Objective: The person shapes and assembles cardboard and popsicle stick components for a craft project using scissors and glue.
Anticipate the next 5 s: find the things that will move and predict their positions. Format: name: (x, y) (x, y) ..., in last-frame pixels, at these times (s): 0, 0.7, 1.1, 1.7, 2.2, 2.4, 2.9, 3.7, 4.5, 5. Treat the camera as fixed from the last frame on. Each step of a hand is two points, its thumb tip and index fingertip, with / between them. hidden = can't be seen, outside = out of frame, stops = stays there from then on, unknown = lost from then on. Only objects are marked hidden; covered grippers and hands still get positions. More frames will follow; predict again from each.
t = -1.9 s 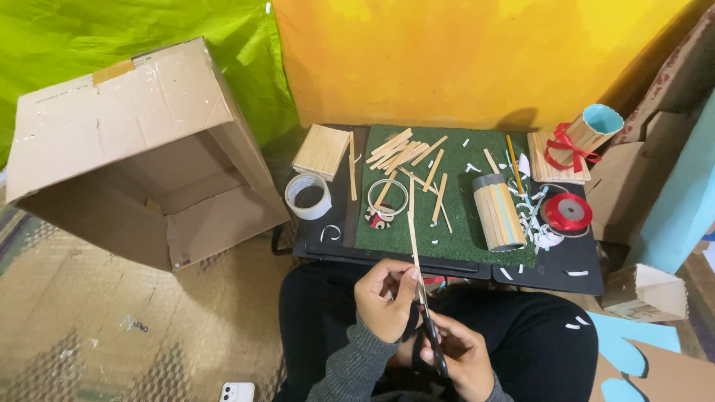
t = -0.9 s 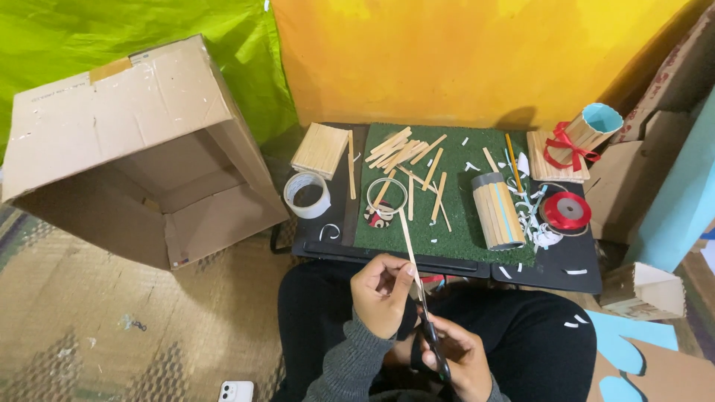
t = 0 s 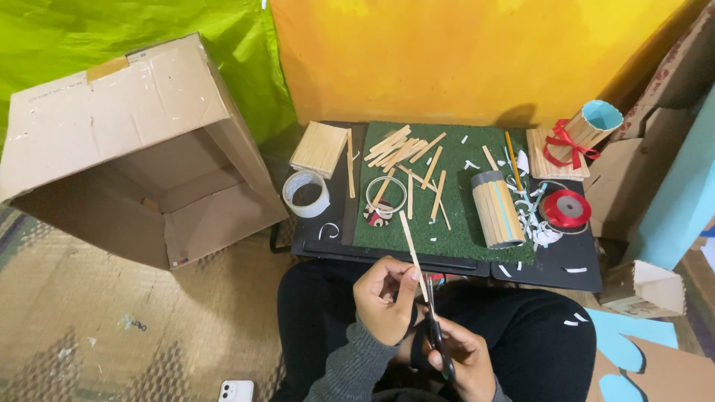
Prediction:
green-handled scissors: (436, 329) (434, 327) (441, 332) (434, 332) (441, 328) (442, 322) (440, 208) (443, 219) stops
narrow wooden stick: (412, 251) (421, 248) (408, 252) (417, 248) (411, 251) (411, 248) (388, 240) (381, 242) (385, 236) (385, 236)
thin white tape roll: (387, 195) (387, 195) (387, 195) (387, 195) (387, 195) (387, 195) (387, 195) (370, 178) (400, 251) (419, 272)
left hand: (418, 275)/(416, 278) (422, 276)/(422, 280) (413, 271)/(412, 273) (421, 273)/(419, 275) (416, 269)/(414, 269) (415, 266)/(414, 266) (386, 248)/(383, 245) (378, 245)/(376, 244) (389, 262)/(387, 248) (395, 280)/(388, 271)
right hand: (427, 356)/(426, 317) (425, 359)/(428, 319) (438, 359)/(429, 320) (424, 361)/(427, 319) (433, 354)/(428, 316) (430, 346)/(430, 309) (447, 230)/(449, 225) (388, 195)/(387, 197) (438, 268)/(435, 262) (450, 291)/(456, 259)

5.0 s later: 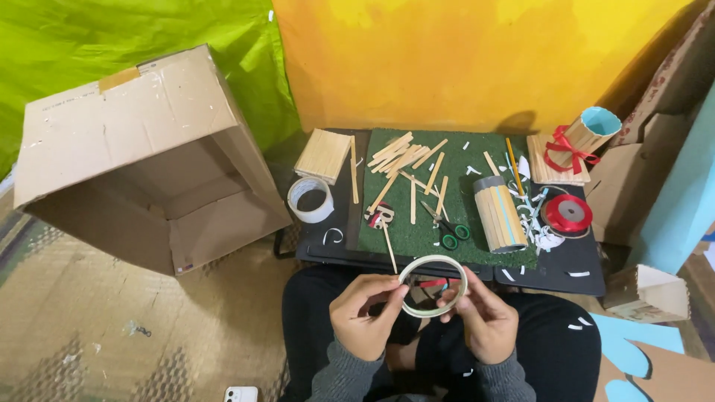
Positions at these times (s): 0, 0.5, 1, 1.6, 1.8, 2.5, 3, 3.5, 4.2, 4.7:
thin white tape roll: (432, 286) (423, 299) (431, 292) (422, 301) (421, 302) (424, 297) (421, 298) (421, 304) (403, 280) (406, 323)
left hand: (405, 292)/(397, 283) (409, 310)/(406, 285) (434, 336)/(410, 270) (397, 295)/(396, 279) (395, 291)/(394, 279) (393, 300)/(398, 280) (389, 305)/(396, 283) (407, 356)/(406, 324) (410, 315)/(411, 308) (416, 329)/(413, 308)
right hand: (459, 302)/(463, 269) (435, 306)/(426, 283) (450, 303)/(442, 276) (459, 329)/(444, 310) (456, 332)/(438, 312) (448, 325)/(442, 312) (444, 324)/(439, 312) (439, 327)/(432, 313) (462, 316)/(461, 280) (433, 339)/(430, 325)

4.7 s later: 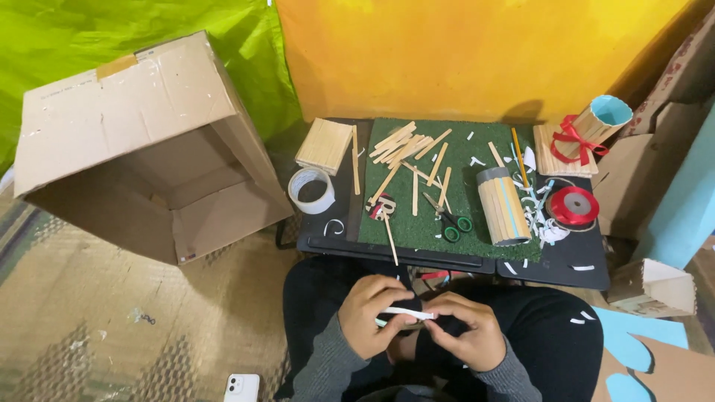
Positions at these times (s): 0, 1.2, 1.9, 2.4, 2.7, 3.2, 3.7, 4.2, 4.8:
green-handled scissors: (449, 220) (449, 220) (449, 220) (449, 220) (449, 220) (442, 221) (442, 210) (408, 312) (408, 317)
thin white tape roll: (402, 314) (387, 294) (388, 181) (383, 186) stops
small white tape strip: hidden hidden (452, 267) (436, 272) (423, 272) (392, 262) (380, 261) (386, 269) (392, 273)
left hand: (412, 320)/(409, 299) (397, 300)/(394, 313) (384, 198)/(389, 192) (429, 274)/(431, 270) (418, 276)/(420, 274) (390, 262)/(390, 261) (377, 263)/(379, 263) (383, 274)/(388, 272) (390, 276)/(395, 275)
right hand: (429, 329)/(427, 315) (413, 312)/(409, 314) (453, 278)/(456, 272) (436, 287)/(452, 266) (425, 285)/(446, 268) (450, 232)/(456, 226) (444, 231)/(452, 211) (407, 349)/(407, 296) (406, 352)/(406, 299)

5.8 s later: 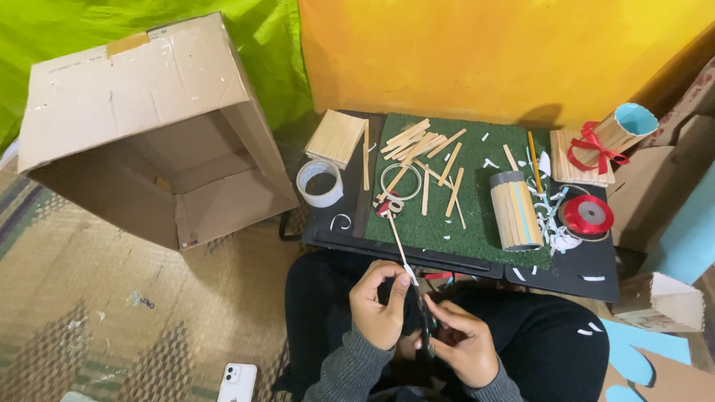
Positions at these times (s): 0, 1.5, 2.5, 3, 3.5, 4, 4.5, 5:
green-handled scissors: (425, 317) (422, 326) (470, 374) (470, 380) (469, 378) (466, 375) (468, 371) (467, 346)
small white tape strip: (411, 275) (404, 274) (410, 352) (416, 359) (415, 359) (415, 357) (419, 350) (430, 281)
left hand: (407, 280)/(407, 280) (402, 278)/(402, 279) (407, 345)/(409, 350) (416, 353)/(413, 359) (417, 354)/(416, 360) (417, 348)/(416, 356) (417, 342)/(415, 350) (424, 286)/(427, 280)
right hand: (417, 347)/(420, 299) (418, 365)/(415, 316) (500, 398)/(460, 372) outside/(455, 379) outside/(457, 379) outside/(455, 377) outside/(453, 377) (466, 389)/(459, 334)

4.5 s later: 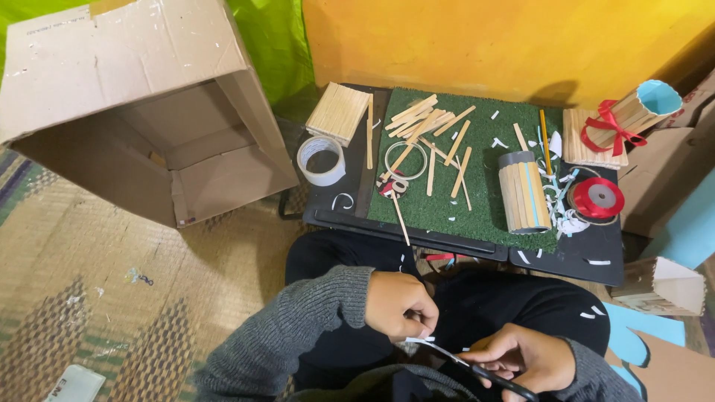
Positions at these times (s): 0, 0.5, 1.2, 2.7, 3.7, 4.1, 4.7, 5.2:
green-handled scissors: (471, 366) (470, 338) (457, 333) (485, 271) (452, 266) (450, 202) (459, 216) (459, 216)
small white tape strip: (420, 341) (434, 271) (448, 282) (428, 258) (427, 242) (387, 218) (398, 224) (421, 227)
narrow white tape sliver: hidden hidden hidden hidden (392, 204) (360, 189) (376, 194) (370, 188)
left hand: (418, 332)/(415, 340) (428, 276)/(431, 270) (441, 293)/(441, 290) (422, 262)/(425, 262) (413, 240)/(393, 209) (379, 213)/(359, 193) (392, 216)/(375, 197) (395, 217)/(371, 191)
right hand: (499, 396)/(454, 367) (466, 379)/(460, 323) (444, 377)/(451, 320) (470, 301)/(483, 263) (451, 289)/(469, 248) (462, 220)/(465, 216) (401, 234)/(402, 230) (428, 238)/(427, 235)

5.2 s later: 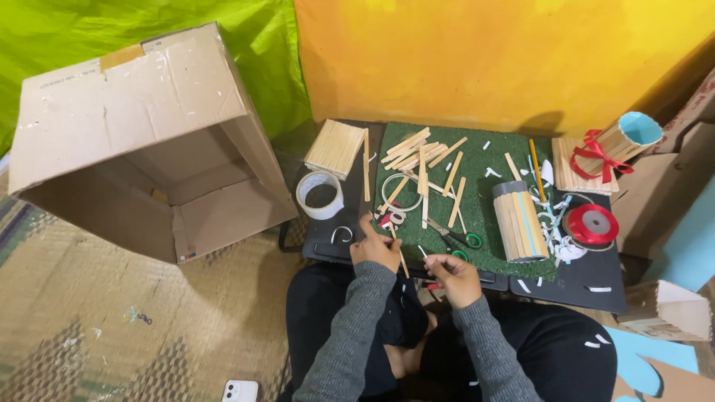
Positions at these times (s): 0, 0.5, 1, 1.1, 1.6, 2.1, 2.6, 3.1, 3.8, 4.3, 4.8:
narrow wooden stick: (400, 252) (441, 279) (461, 302) (462, 302) (469, 295) (465, 309) (467, 309) (467, 309) (470, 304) (476, 351) (468, 359)
small white tape strip: (423, 252) (441, 268) (449, 277) (449, 277) (454, 277) (448, 290) (451, 292) (450, 291) (452, 286) (462, 316) (458, 319)
narrow white tape sliver: (372, 216) (394, 253) (403, 282) (402, 284) (415, 288) (396, 273) (401, 276) (394, 279) (399, 270) (431, 275) hidden
left hand: (397, 243)/(373, 219) (430, 277)/(395, 255) (444, 298)/(406, 282) (446, 299)/(406, 282) (444, 303)/(416, 290) (439, 293)/(401, 276) (444, 297)/(404, 280) (446, 294)/(399, 282) (451, 288)/(406, 274) (459, 309)/(430, 277) (443, 308)/(438, 251)
right hand: (430, 263)/(429, 260) (449, 288)/(442, 282) (455, 298)/(450, 295) (457, 298)/(450, 295) (460, 296)/(455, 293) (453, 308)/(449, 305) (455, 308)/(451, 305) (455, 305)/(451, 310) (454, 301)/(450, 294) (485, 292)/(481, 270) (500, 290)/(496, 288)

